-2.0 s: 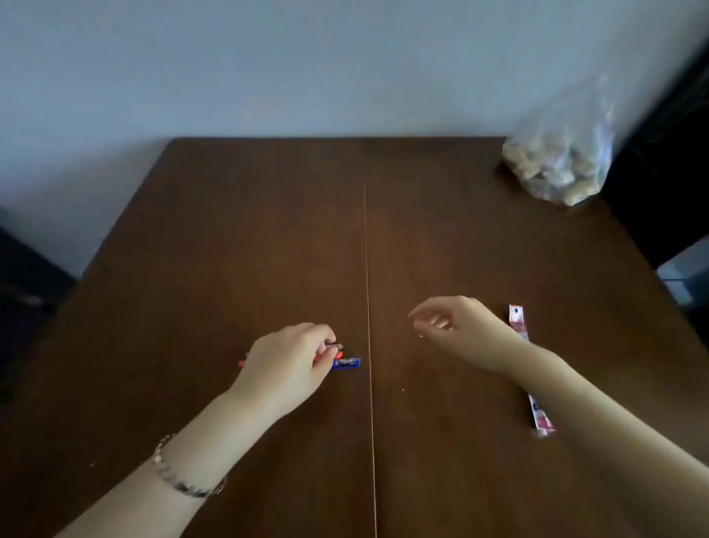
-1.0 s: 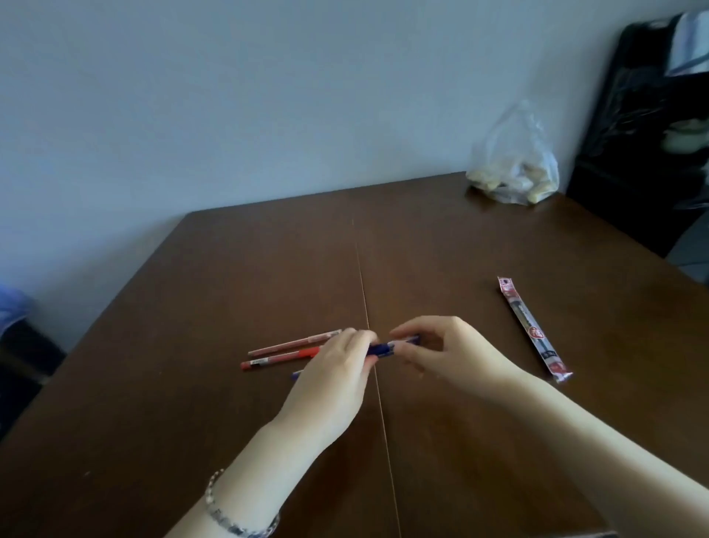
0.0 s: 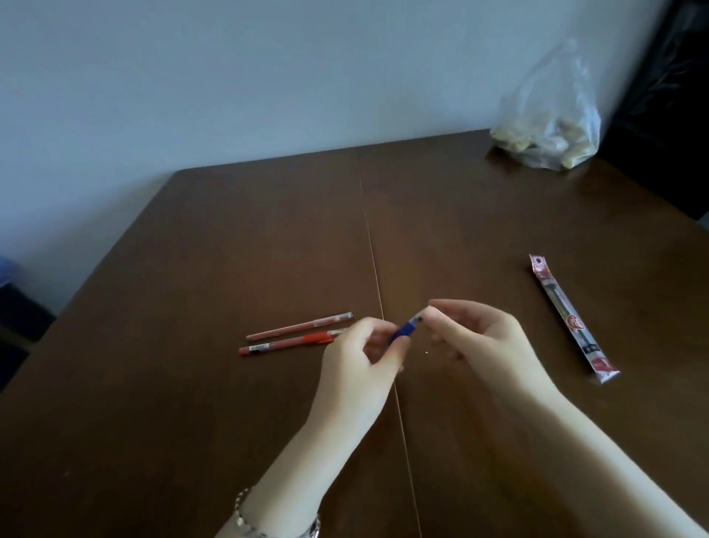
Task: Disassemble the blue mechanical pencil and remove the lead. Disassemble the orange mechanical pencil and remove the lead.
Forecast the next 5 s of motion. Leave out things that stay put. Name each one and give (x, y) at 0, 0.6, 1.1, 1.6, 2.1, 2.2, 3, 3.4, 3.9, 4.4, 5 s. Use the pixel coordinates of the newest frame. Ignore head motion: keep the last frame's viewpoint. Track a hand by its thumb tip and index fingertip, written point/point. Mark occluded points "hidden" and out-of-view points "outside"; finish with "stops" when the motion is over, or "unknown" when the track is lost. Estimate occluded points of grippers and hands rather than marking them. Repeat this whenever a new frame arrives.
blue-grip pen barrel: (385, 344) (398, 360) (395, 358) (388, 368) (384, 376) (385, 377) (324, 381) stops
orange-grip pen barrel: (295, 342) (295, 342) (295, 342) (295, 342) (295, 342) (295, 342) (295, 342) (296, 342) (337, 338) (348, 394) (344, 345)
blue pen cap: (522, 340) (511, 355) stops
orange pen cap: (326, 336) (326, 336) (326, 336) (326, 336) (326, 336) (326, 336) (326, 336) (332, 337) (381, 305) (434, 381) (484, 338)
metal pen tip cone: (419, 318) hidden hidden hidden hidden hidden hidden (498, 370) stops
left hand: (409, 335)/(407, 328) (431, 336)/(443, 354) (417, 328)/(419, 368) (416, 339)/(418, 362) (410, 348)/(417, 353) (412, 350)/(417, 354) (359, 365)/(364, 336) (320, 331)/(321, 311) (365, 321)/(367, 284) (395, 372)/(402, 388) (379, 320)/(378, 310)
right hand: (425, 312)/(424, 308) (427, 313)/(428, 336) (435, 317)/(412, 335) (421, 331)/(411, 331) (417, 345)/(410, 340) (419, 342)/(412, 352) (497, 379)/(482, 351) (466, 361)/(454, 346) (384, 309)/(381, 330) (407, 395)/(411, 375) (468, 317)/(463, 306)

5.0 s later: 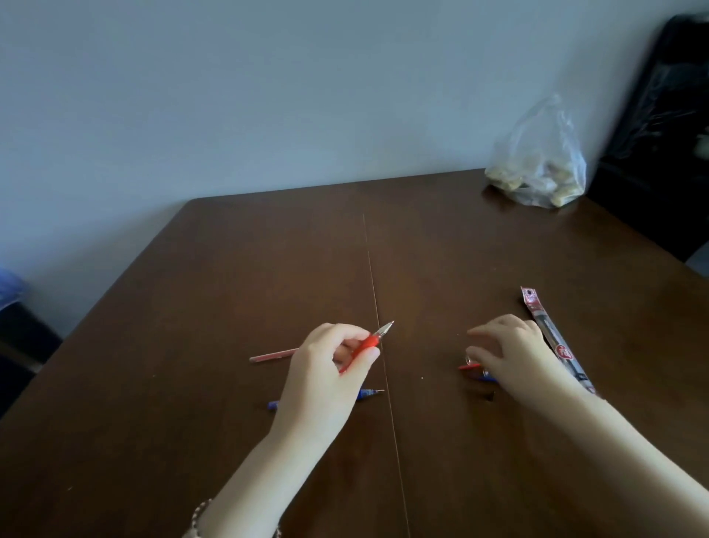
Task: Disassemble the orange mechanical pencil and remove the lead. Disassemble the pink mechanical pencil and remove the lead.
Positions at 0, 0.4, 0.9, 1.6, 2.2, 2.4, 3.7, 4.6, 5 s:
orange-grip pen barrel: (346, 366) (388, 364) (393, 389) (381, 373) (378, 377) (377, 377) (309, 377) stops
clear pinkish pen barrel: (299, 352) (299, 352) (299, 352) (299, 352) (299, 352) (299, 352) (300, 346) (357, 358) (377, 359)
translucent gray pen cap: hidden hidden hidden hidden hidden hidden (334, 335) (482, 347) hidden
metal pen tip cone: (385, 327) hidden hidden hidden hidden hidden hidden (467, 397) (467, 397)
left hand: (378, 344)/(378, 334) (424, 344)/(423, 336) (428, 336)/(434, 346) (417, 346)/(426, 347) (412, 352)/(418, 347) (410, 355)/(414, 348) (318, 330)/(315, 328) (376, 341)/(378, 347) (400, 345)/(398, 352)
right hand: (462, 344)/(459, 333) (417, 317)/(413, 342) (436, 313)/(423, 332) (415, 335)/(410, 344) (416, 345)/(409, 347) (415, 344)/(410, 349) (435, 365)/(425, 362) (465, 350)/(462, 352) (411, 322)/(409, 336)

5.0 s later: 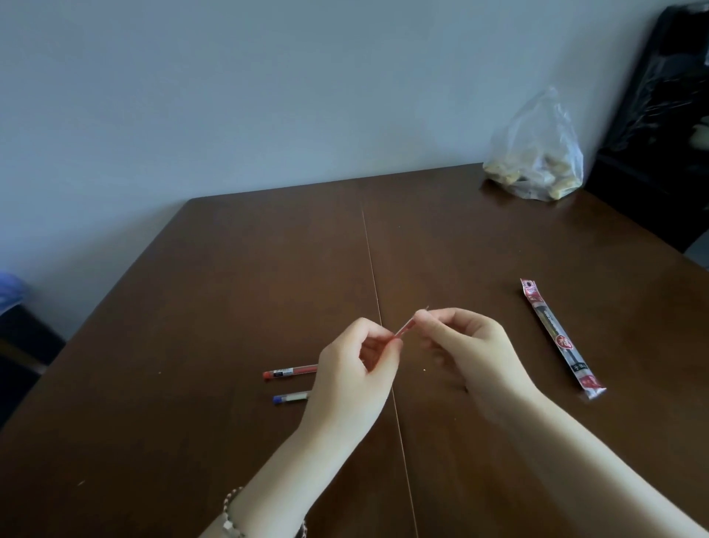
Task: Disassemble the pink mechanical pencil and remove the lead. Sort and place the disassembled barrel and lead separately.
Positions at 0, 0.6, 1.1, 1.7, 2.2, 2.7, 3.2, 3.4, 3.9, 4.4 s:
clear pinkish pen barrel: (379, 351) (379, 372) (379, 368) (375, 368) (377, 366) (345, 376) (350, 381) (348, 392) (296, 370) (305, 338)
red pen refill: hidden hidden hidden hidden hidden hidden hidden hidden (451, 302) (433, 322)
left hand: (401, 337)/(399, 344) (412, 349)/(423, 370) (409, 350)/(420, 353) (403, 352)/(411, 350) (404, 350)/(412, 351) (368, 361)/(375, 352) (375, 366)/(380, 354) (397, 380)/(401, 372) (325, 353)/(326, 341) (325, 333)/(330, 321)
right hand: (411, 314)/(409, 328) (425, 328)/(422, 347) (421, 332)/(416, 336) (414, 336)/(407, 343) (417, 335)/(412, 342) (464, 350)/(455, 344) (433, 374)/(427, 343) (401, 373)/(403, 372) (483, 307)/(475, 306) (463, 321)/(451, 319)

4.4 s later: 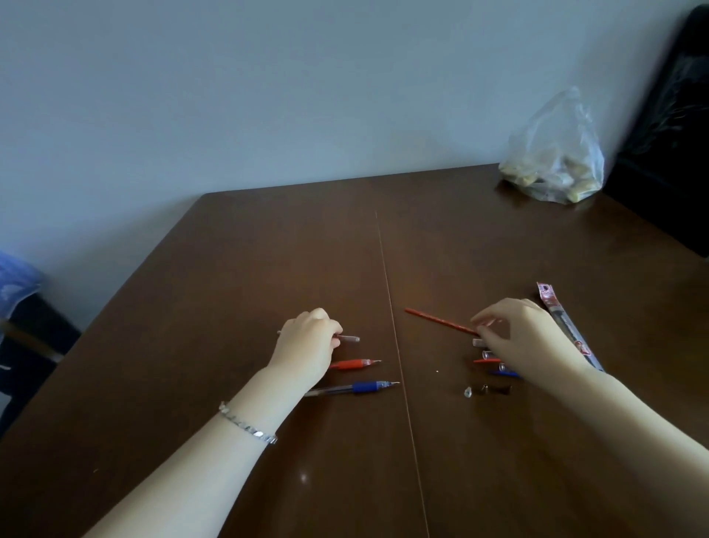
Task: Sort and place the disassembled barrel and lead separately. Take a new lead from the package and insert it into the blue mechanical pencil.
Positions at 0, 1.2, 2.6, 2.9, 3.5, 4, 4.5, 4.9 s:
blue-grip pen barrel: (345, 389) (345, 389) (350, 391) (345, 388) (331, 382) stops
orange-grip pen barrel: (328, 366) (343, 362) (321, 360) stops
red refill package: (579, 342) (579, 342) (579, 342) (579, 342) (579, 342) (578, 341) (432, 376) (408, 385)
red pen refill: hidden (408, 360) (456, 322) stops
blue pen refill: hidden hidden hidden (408, 382) (463, 314) stops
left hand: (338, 331)/(343, 319) (369, 377)/(372, 354) (382, 400)/(380, 381) (367, 407)/(370, 383) (356, 368)/(356, 352) (376, 390)/(377, 358) (420, 406)/(420, 354) (436, 393)/(419, 350)
right hand: (479, 324)/(466, 321) (450, 358)/(435, 358) (405, 378)/(390, 360) (446, 382)/(430, 376) (501, 319)/(497, 310) (576, 353)/(578, 346) (452, 374)/(440, 362) (459, 380)/(459, 354)

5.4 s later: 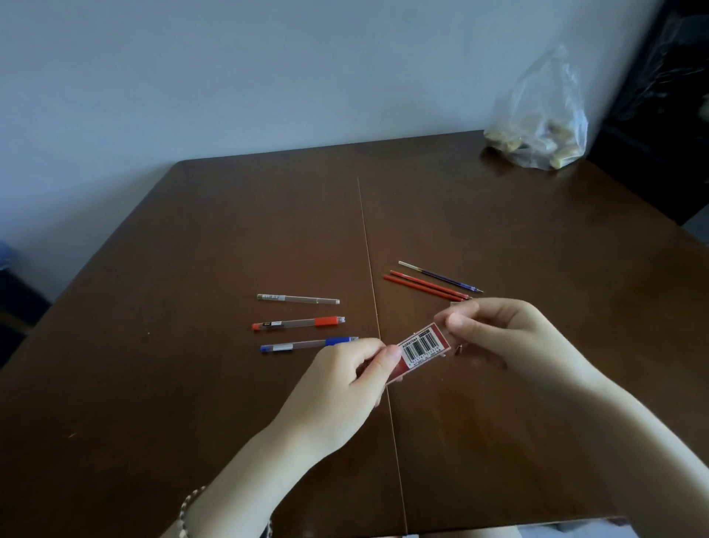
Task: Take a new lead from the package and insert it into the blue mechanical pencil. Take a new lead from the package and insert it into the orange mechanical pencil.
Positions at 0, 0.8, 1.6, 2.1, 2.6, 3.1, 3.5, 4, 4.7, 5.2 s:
blue-grip pen barrel: (310, 344) (310, 344) (309, 346) (322, 350) (320, 356) (337, 367) (330, 390) (300, 381) (300, 369) (300, 369)
orange-grip pen barrel: (299, 323) (299, 323) (299, 323) (299, 323) (299, 323) (299, 323) (299, 323) (299, 323) (299, 324) (317, 327)
red refill package: (371, 375) (346, 384) (356, 433) stops
clear and yellowish pen refill: hidden (478, 312) (461, 316) (437, 336) (434, 338) (405, 346) hidden hidden hidden hidden
left hand: (403, 347)/(409, 371) (379, 359)/(382, 349) (353, 346)/(351, 326) (354, 347)/(356, 321) (358, 353)/(362, 331) (388, 364)/(391, 342) (408, 374)/(409, 359) (350, 349)/(358, 349) (331, 316)/(331, 298) (340, 318)/(338, 299)
right hand: (443, 318)/(426, 328) (524, 274)/(509, 291) (478, 331)/(470, 325) (461, 342)/(446, 335) (463, 344)/(445, 338) (437, 336)/(430, 326) (403, 359)/(401, 372) (492, 331)/(485, 328) (480, 314)/(465, 306) (416, 409)/(421, 373)

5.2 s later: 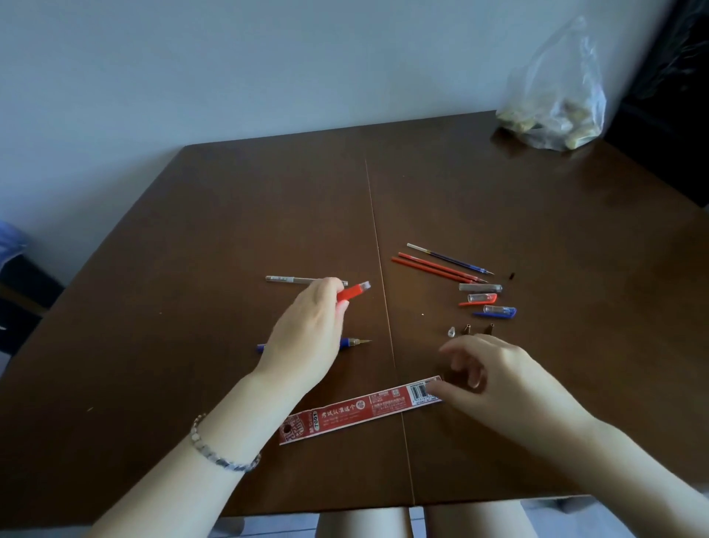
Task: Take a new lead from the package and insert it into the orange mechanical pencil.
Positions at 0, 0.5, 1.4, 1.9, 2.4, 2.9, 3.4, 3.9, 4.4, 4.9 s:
orange-grip pen barrel: (326, 306) (357, 352) (347, 346) (342, 356) (344, 355) (329, 342) (344, 348) (335, 350) (348, 356) (354, 357)
red refill package: (361, 410) (365, 369) (360, 357) (358, 371) (358, 373) (330, 388) stops
black pen refill: hidden hidden hidden hidden (468, 306) (470, 298) (460, 330) (427, 342) (419, 344) (414, 343)
left hand: (348, 297)/(346, 279) (420, 357)/(409, 329) (409, 349)/(407, 328) (406, 361)/(404, 355) (409, 356)/(402, 354) (385, 347)/(373, 309) (382, 341)/(387, 306) (391, 351)/(392, 330) (408, 351)/(409, 332) (416, 351)/(414, 332)
right hand: (424, 387)/(429, 351) (441, 333)/(442, 321) (426, 333)/(423, 328) (433, 347)/(436, 354) (449, 320)/(435, 326) (481, 309)/(465, 302) (461, 332)/(437, 321) (461, 351)/(439, 342) (442, 339)/(440, 330) (429, 337)/(425, 329)

